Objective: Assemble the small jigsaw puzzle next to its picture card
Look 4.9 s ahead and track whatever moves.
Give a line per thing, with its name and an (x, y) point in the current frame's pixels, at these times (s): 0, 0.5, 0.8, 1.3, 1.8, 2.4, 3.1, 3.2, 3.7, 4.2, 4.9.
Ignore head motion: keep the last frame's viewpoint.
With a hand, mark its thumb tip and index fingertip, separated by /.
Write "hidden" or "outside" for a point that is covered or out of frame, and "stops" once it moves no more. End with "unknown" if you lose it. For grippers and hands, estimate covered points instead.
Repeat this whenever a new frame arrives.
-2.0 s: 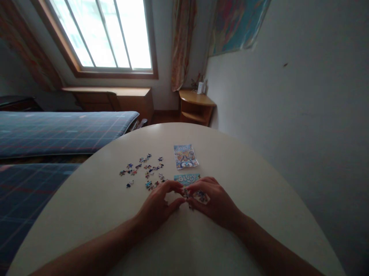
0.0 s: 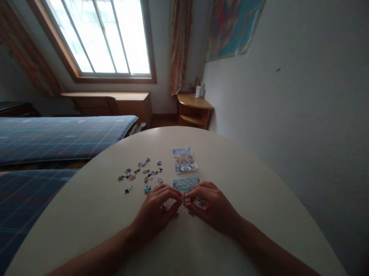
small multicolored puzzle piece: (184, 198) (185, 198) (186, 198) (187, 197) (186, 197) (187, 197) (186, 198) (186, 198) (189, 196) (196, 197) (196, 198)
left hand: (181, 201)/(181, 204) (181, 201)/(181, 204) (181, 200)/(182, 203) (181, 199)/(183, 201) (182, 199)/(183, 200) (181, 199)/(182, 200) (181, 200)/(182, 201) (181, 200)/(182, 201) (182, 202)/(185, 200) (184, 212)/(193, 208) (185, 211)/(193, 208)
right hand: (187, 205)/(187, 200) (190, 203)/(188, 200) (190, 202)/(190, 199) (192, 200)/(192, 198) (191, 201)/(190, 197) (190, 201)/(190, 198) (190, 200)/(189, 198) (190, 201)/(190, 198) (196, 200)/(194, 196) (201, 205)/(198, 200) (199, 208)/(197, 201)

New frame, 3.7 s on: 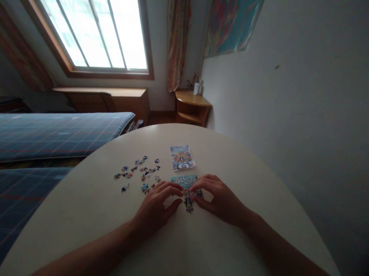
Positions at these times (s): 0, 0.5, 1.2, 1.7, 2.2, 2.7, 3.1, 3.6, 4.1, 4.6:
left hand: (180, 199)/(183, 198) (182, 209)/(190, 205) (183, 208)/(191, 205) (182, 208)/(190, 205) (183, 208)/(191, 206) (182, 209)/(190, 205) (181, 209)/(188, 206) (183, 212)/(191, 206) (182, 212)/(190, 206) (152, 180)/(153, 176)
right hand: (193, 197)/(192, 193) (198, 202)/(196, 197) (197, 205)/(195, 199) (197, 206)/(195, 198) (196, 204)/(194, 199) (198, 206)/(195, 203) (202, 208)/(196, 194) (202, 206)/(198, 192) (200, 204)/(197, 193) (199, 190)/(198, 188)

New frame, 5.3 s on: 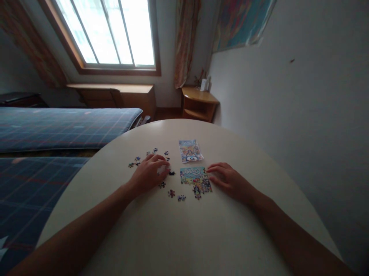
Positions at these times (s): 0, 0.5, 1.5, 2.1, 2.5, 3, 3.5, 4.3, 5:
teal puzzle piece: hidden hidden (175, 181) (183, 192) (162, 169) (156, 174) (149, 174) (146, 173) (146, 173)
left hand: (167, 169)/(169, 165) (157, 163)/(159, 160) (171, 178)/(173, 180) (178, 187)/(181, 189) (163, 169)/(164, 170) (158, 179)/(158, 177) (147, 176)/(147, 175) (145, 159)/(143, 146) (147, 156)/(149, 148)
right hand: (210, 177)/(207, 173) (209, 179)/(204, 173) (206, 191)/(200, 176) (204, 189)/(198, 175) stops

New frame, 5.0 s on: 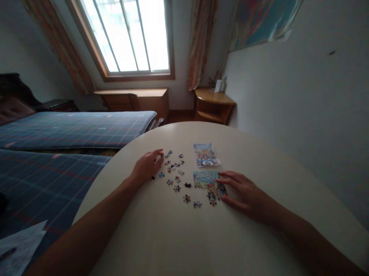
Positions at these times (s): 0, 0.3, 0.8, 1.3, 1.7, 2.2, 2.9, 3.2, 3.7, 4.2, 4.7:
blue and white puzzle piece: (167, 155) (167, 155) (167, 159) (170, 160) (193, 183) (205, 197) (215, 197) stops
left hand: (162, 158)/(163, 150) (163, 156)/(165, 152) (167, 159)/(167, 160) (169, 162)/(171, 160) (190, 185)/(189, 179) (203, 200)/(201, 188) (204, 214)/(214, 204) (204, 215)/(215, 204) (203, 215)/(216, 203) (205, 217)/(216, 202) (207, 222)/(217, 204)
right hand: (222, 197)/(216, 182) (223, 196)/(216, 182) (222, 197)/(215, 182) (221, 198)/(215, 182) (221, 197)/(214, 181) (208, 207)/(206, 198) (222, 206)/(219, 200) (222, 207)/(218, 201) (221, 205)/(218, 201) stops

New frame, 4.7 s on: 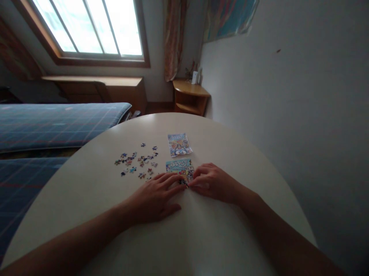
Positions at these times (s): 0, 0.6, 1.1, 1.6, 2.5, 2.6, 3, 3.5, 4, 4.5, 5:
dark blue puzzle piece: (123, 156) (123, 156) (123, 156) (123, 154) (122, 152) (127, 151) (167, 173) (177, 182) (181, 187) (174, 204) (171, 207)
left hand: (180, 206)/(189, 188) (180, 208)/(189, 188) (160, 172)/(163, 164) (132, 154)/(130, 145) (122, 153)/(122, 153) (126, 152)/(126, 152) (166, 172)/(166, 172) (172, 179)/(173, 179) (172, 188)/(173, 185) (147, 171)/(146, 169) (138, 164)/(138, 163)
right hand: (192, 188)/(189, 188) (195, 191)/(190, 191) (194, 175)/(189, 169) (193, 174)/(186, 168) (195, 175)/(188, 168) (195, 175)/(188, 168) (182, 181)/(180, 173) (177, 187)/(176, 178) (177, 196)/(183, 187) (177, 207)/(169, 203) (175, 210)/(171, 207)

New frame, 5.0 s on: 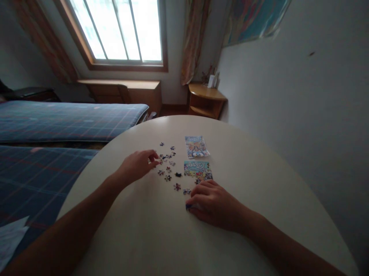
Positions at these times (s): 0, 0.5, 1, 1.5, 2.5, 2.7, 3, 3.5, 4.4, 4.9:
dark multicolored puzzle piece: (168, 178) (168, 178) (168, 178) (168, 178) (170, 177) (177, 174) (183, 175) (188, 177) stops
left hand: (157, 162)/(157, 160) (146, 157)/(146, 158) (158, 166)/(158, 165) (164, 173)/(162, 171) (168, 178)/(170, 177) (174, 177)/(177, 177) (179, 175)/(183, 172) (185, 178)/(185, 177) (184, 181)/(182, 181) (185, 187)/(185, 181)
right hand: (191, 209)/(188, 206) (197, 200)/(192, 196) (199, 194)/(194, 191) (199, 194)/(194, 191) (199, 195)/(194, 192) (197, 193)/(192, 189) (196, 189)/(189, 178) (197, 190)/(191, 180) (195, 192)/(187, 179) (195, 193)/(187, 179)

